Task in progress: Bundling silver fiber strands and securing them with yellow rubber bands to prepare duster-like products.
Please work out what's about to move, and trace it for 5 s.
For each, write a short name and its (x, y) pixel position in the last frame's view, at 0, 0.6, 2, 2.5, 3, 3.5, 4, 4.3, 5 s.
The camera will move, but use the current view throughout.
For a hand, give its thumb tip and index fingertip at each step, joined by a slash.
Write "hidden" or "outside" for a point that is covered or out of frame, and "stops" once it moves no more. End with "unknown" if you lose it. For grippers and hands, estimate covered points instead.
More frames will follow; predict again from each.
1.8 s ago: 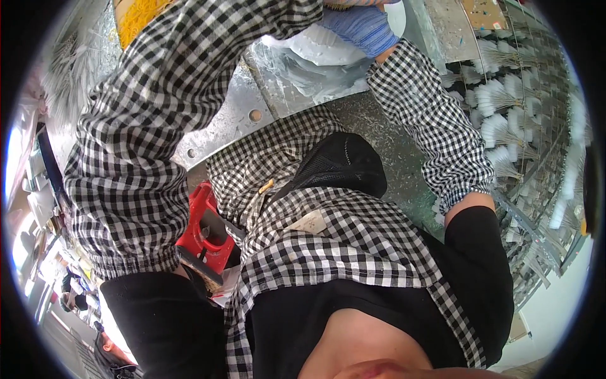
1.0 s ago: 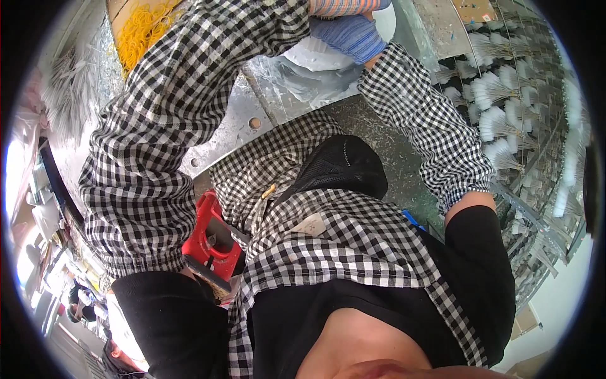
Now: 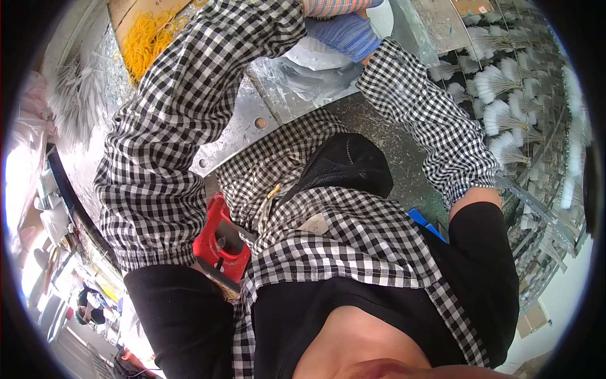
silver strand bundle with yellow rubber band: hidden outside (226, 105) (219, 106) (166, 94) (212, 89) (230, 51) (248, 35) (285, 13)
left hand: outside outside (247, 110)/(236, 87) (239, 120)/(231, 89) (189, 126)/(118, 113) (194, 59)/(213, 43) (235, 20)/(242, 13) outside outside
right hand: (290, 22)/(291, 3) (298, 18)/outside (294, 168)/(276, 167) (289, 169)/(274, 167) (305, 154)/(294, 151) (287, 79)/(280, 63) (270, 72)/(270, 56) (277, 53)/(284, 32) (309, 17)/outside

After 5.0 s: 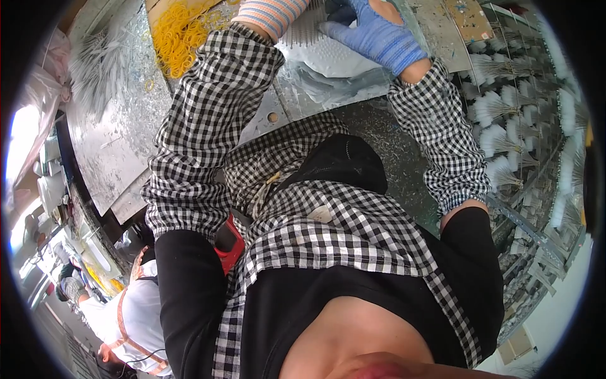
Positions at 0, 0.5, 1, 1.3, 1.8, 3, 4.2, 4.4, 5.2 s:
silver strand bundle with yellow rubber band: (305, 22) (341, 11) (344, 19) (342, 17) (234, 81) (258, 102) (298, 30) (306, 28) (330, 24)
left hand: outside (350, 1)/outside (338, 24)/outside (336, 24)/outside (228, 84)/(241, 66) (251, 71)/(249, 44) outside outside (337, 26)/outside
right hand: (325, 28)/(337, 9) (331, 31)/(336, 13) (326, 38)/(326, 20) (327, 39)/(335, 28) (382, 70)/(383, 67) (310, 78)/(310, 68) (318, 39)/(320, 21) (329, 33)/(331, 20) (323, 35)/(323, 19)

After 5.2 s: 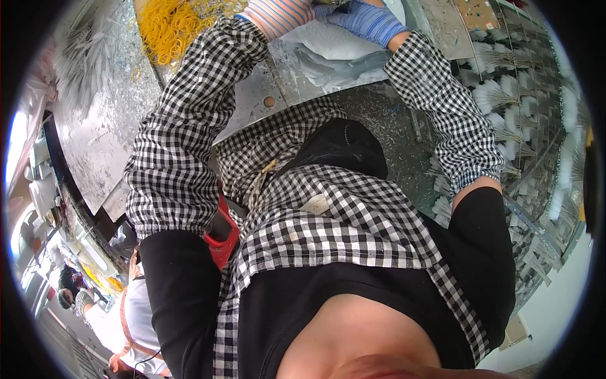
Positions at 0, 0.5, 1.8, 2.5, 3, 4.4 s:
silver strand bundle with yellow rubber band: (328, 4) outside (224, 79) (254, 95) (249, 69) outside
left hand: (335, 6)/outside outside (247, 82)/(242, 56) (269, 101)/(268, 82) (260, 58)/(257, 32) (332, 7)/outside
right hand: (320, 16)/outside (325, 12)/outside (372, 60)/(372, 54) (335, 69)/(338, 60) (300, 64)/(300, 50) (319, 15)/outside

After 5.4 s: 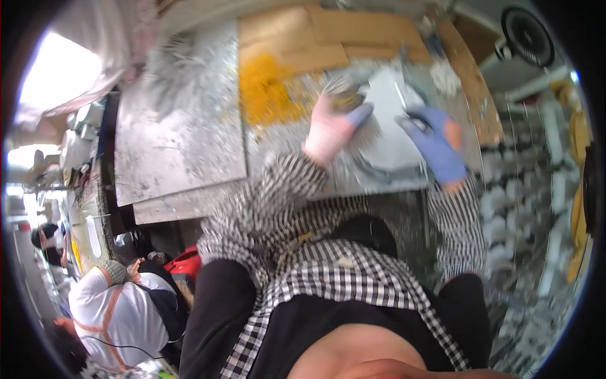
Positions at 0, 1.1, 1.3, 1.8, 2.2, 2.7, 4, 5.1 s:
silver strand bundle with yellow rubber band: (352, 116) (158, 53) (158, 46) (170, 47) (177, 41) outside outside hidden
loose bunch of silver strands: hidden hidden hidden hidden hidden hidden (180, 67) (177, 140)
left hand: (369, 97)/(359, 84) (152, 37)/(141, 35) (144, 32)/(137, 33) (167, 37)/(138, 32) (191, 19)/(165, 14) outside (174, 90)/(169, 64) (180, 168)/(172, 140)
right hand: (405, 121)/(409, 113) outside (174, 12)/(181, 9) (174, 12)/(180, 8) (173, 20)/(158, 8) (285, 164)/(267, 145) (195, 92)/(189, 92) (172, 99)/(171, 96)

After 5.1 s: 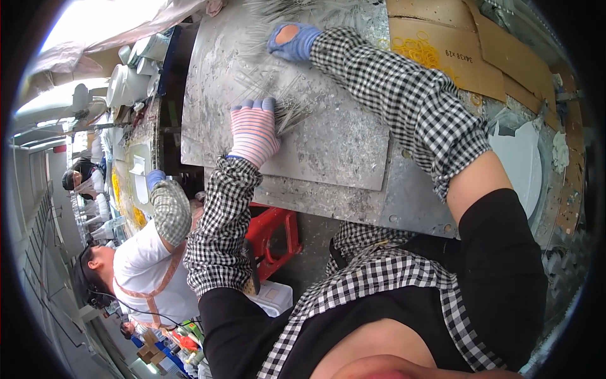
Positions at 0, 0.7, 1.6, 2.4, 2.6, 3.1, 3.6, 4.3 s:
loose bunch of silver strands: (276, 102) (269, 105) (256, 143) (320, 137) (334, 166) (403, 177) (413, 202) hidden
left hand: (275, 136)/(270, 102) (255, 127)/(263, 88) (252, 159)/(245, 129) (338, 151)/(336, 121) (349, 179)/(351, 145) (420, 190)/(417, 157) (418, 204)/(433, 181) (445, 200)/(449, 172)
right hand: (273, 53)/(271, 48) (322, 71)/(317, 65) (283, 61)/(287, 54) (304, 36)/(296, 55) (376, 35)/(354, 43) (402, 203)/(403, 145) (404, 213)/(406, 197) (379, 202)/(377, 170)

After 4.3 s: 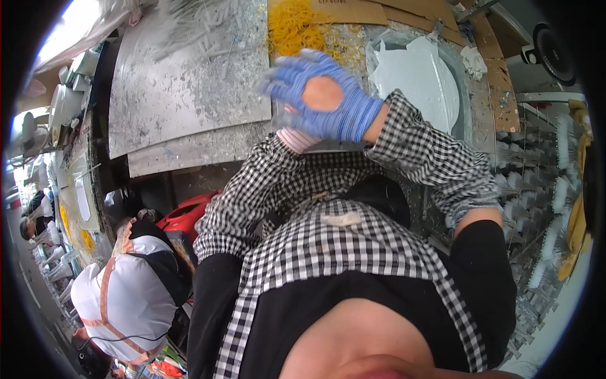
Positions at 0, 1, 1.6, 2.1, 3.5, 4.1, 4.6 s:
loose bunch of silver strands: hidden (316, 120) (319, 148) (319, 150) (319, 162) (327, 168) (336, 168)
left hand: (352, 107)/(347, 80) (315, 148)/(315, 96) (320, 148)/(317, 109) (321, 175)/(327, 152) (309, 173)/(333, 172) (329, 203)/(333, 175) (364, 185)/(360, 133)
right hand: (279, 120)/(270, 93) (313, 142)/(312, 103) (318, 146)/(319, 104) (321, 189)/(318, 148) (319, 208)/(322, 159) (326, 208)/(315, 174) (336, 219)/(316, 192)

